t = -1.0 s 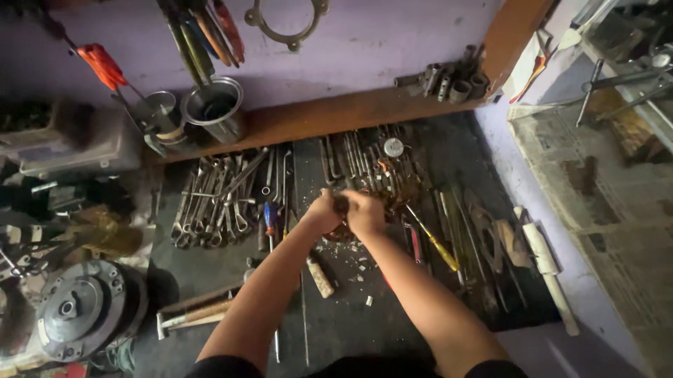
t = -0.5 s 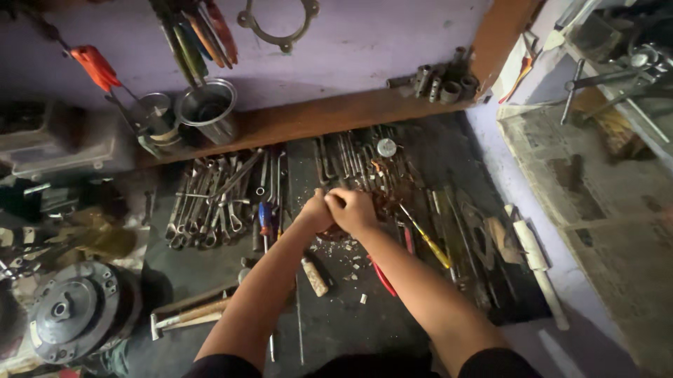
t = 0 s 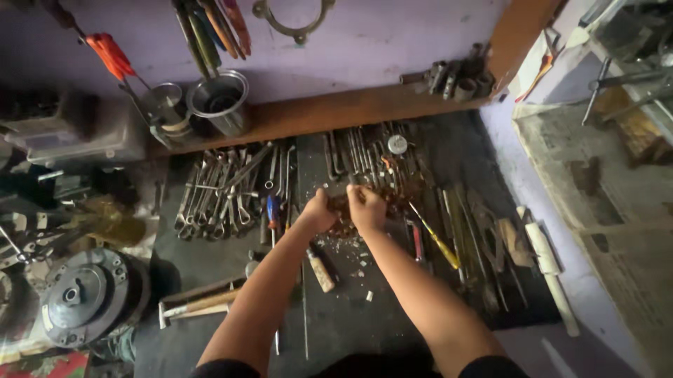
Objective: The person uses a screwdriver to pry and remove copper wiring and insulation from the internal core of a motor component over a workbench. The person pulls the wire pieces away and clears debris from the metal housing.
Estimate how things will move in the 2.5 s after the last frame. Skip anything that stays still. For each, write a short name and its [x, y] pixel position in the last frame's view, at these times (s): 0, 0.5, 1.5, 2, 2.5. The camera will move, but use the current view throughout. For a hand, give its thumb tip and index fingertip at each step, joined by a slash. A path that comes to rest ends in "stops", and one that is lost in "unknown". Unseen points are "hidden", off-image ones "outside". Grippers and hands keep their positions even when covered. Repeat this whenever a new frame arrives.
motor core with copper windings: [339, 208] [342, 209] [344, 213] [353, 222] [364, 224]
clump of copper wire: hidden [362, 211] [395, 213] [383, 208] [387, 202]
left hand: [336, 213]/[325, 195] [338, 214]/[324, 197] [332, 222]/[329, 207] [347, 246]/[340, 224] [362, 224]/[335, 203]
right hand: [351, 184]/[355, 186] [362, 218]/[360, 210] [402, 216]/[401, 210] [387, 216]/[385, 208] [372, 241]/[375, 220]

